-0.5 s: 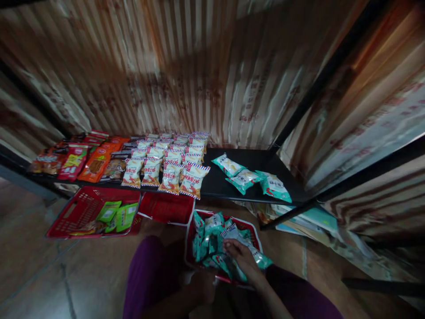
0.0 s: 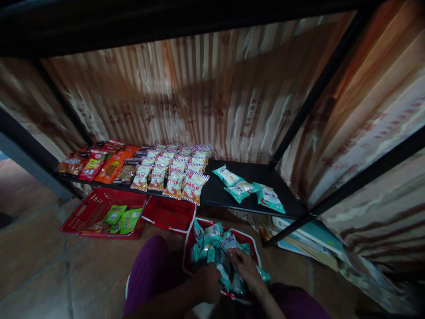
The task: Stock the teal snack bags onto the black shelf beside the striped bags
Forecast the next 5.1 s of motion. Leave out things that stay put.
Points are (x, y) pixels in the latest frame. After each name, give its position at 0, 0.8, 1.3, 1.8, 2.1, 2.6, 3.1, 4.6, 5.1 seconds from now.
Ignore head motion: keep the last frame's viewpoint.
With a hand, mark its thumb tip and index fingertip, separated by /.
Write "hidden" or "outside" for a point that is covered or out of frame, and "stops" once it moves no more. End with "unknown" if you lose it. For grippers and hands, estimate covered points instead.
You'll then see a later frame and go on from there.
red basket with white rim holding teal bags: (222, 260) (202, 208) stops
right hand: (231, 252)/(228, 255) (217, 184)/(216, 181) (212, 151)/(214, 151) (208, 152)/(209, 150) (206, 150)/(209, 147) (178, 166)/(178, 168) (177, 170)/(179, 172) (180, 160)/(179, 160) (181, 160)/(180, 161)

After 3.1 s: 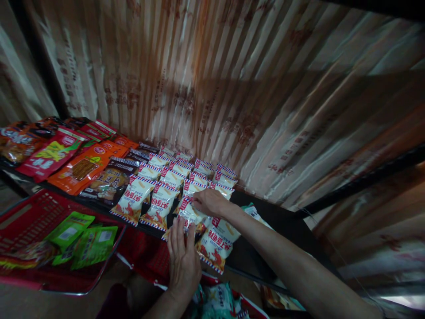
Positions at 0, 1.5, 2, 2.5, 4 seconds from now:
striped shrimp snack bag: (218, 241) (218, 241) (218, 241) (218, 241) (219, 232)
left hand: (190, 246)/(194, 225) (193, 237)/(195, 216) (192, 235)/(192, 214) (196, 236)/(197, 218) (213, 248)/(215, 232)
right hand: (195, 203)/(196, 206) (199, 185)/(196, 182) (200, 185)/(197, 185) (251, 207)/(246, 199) (221, 247)/(239, 232)

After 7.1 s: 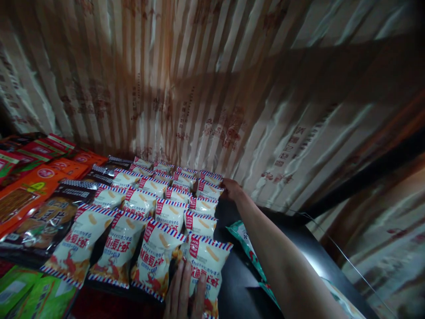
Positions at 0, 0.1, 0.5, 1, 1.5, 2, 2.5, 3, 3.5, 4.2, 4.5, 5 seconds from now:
striped shrimp snack bag: (205, 273) (206, 270) (206, 268) (206, 270) (206, 266) (207, 270) (207, 272) (205, 271) (202, 273) (200, 270) (199, 267) (198, 265)
left hand: (198, 298)/(203, 277) (196, 295)/(204, 275) (197, 295)/(204, 274) (194, 294)/(205, 273) (195, 292)/(205, 271) (194, 296)/(204, 272) (200, 303)/(209, 277) (204, 308)/(211, 279) (190, 310)/(208, 292) (200, 313)/(203, 283) (199, 310)/(205, 282) (191, 302)/(198, 276)

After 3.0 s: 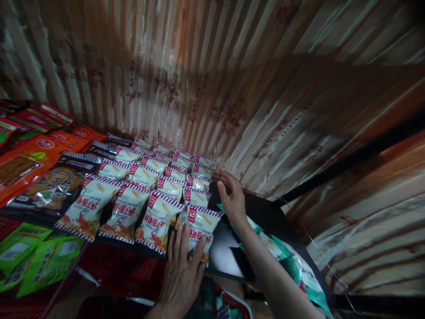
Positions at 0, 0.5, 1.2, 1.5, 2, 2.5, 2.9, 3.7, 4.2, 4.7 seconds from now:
left hand: (196, 257)/(205, 237) (186, 258)/(202, 243) (194, 260)/(198, 239) (192, 259)/(199, 239) (187, 253)/(194, 234) (186, 260)/(194, 240) (184, 264)/(195, 245) (187, 256)/(202, 243) (184, 257)/(197, 240) (183, 260)/(195, 241)
right hand: (220, 184)/(220, 174) (208, 240)/(214, 222) (200, 254)/(209, 234) (200, 262)/(207, 240) (198, 255)/(202, 236) (198, 259)/(201, 241) (199, 263)/(202, 243) (200, 259)/(198, 247) (197, 260)/(203, 238) (194, 259)/(202, 239)

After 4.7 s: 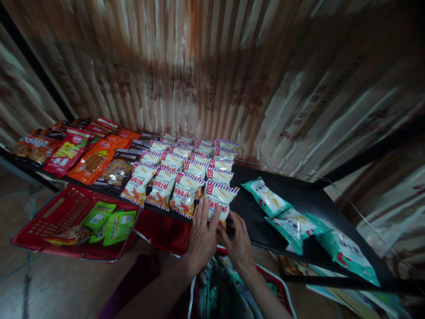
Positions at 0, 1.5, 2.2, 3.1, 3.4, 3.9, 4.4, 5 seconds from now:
striped shrimp snack bag: (185, 194) (185, 194) (185, 194) (189, 190) stops
left hand: (212, 224)/(221, 207) (213, 227)/(221, 211) (212, 225)/(217, 208) (198, 212)/(194, 193) (196, 208)/(193, 190) (202, 208)/(197, 190) (202, 206)/(199, 188) (204, 211)/(203, 195)
right hand: (222, 224)/(228, 210) (221, 225)/(226, 210) (221, 222)/(232, 205) (218, 215)/(222, 199) (216, 215)/(219, 200) (213, 212)/(218, 197) (213, 211)/(218, 196) (214, 215)/(222, 197)

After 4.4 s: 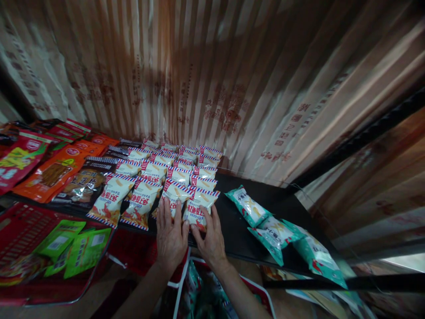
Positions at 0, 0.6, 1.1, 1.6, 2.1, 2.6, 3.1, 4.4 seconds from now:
striped shrimp snack bag: (174, 199) (173, 202) (171, 202) (169, 211) stops
teal snack bag: (247, 206) (247, 206) (247, 206) (247, 206) (247, 206) (247, 206) (247, 206) (302, 226)
teal snack bag: (273, 236) (273, 236) (273, 236) (273, 236) (273, 236) (273, 236) (273, 239) (290, 251)
left hand: (183, 221)/(180, 202) (187, 226)/(185, 209) (189, 232)/(189, 212) (210, 252)/(216, 232) (199, 253)/(205, 231) (228, 284)/(242, 275) (241, 267)/(255, 266) (273, 269)/(281, 253)
right hand: (196, 225)/(201, 209) (197, 230)/(204, 210) (198, 235)/(203, 215) (209, 245)/(210, 225) (205, 248)/(207, 227) (228, 262)/(231, 236) (276, 247)/(275, 226) (306, 259)/(296, 248)

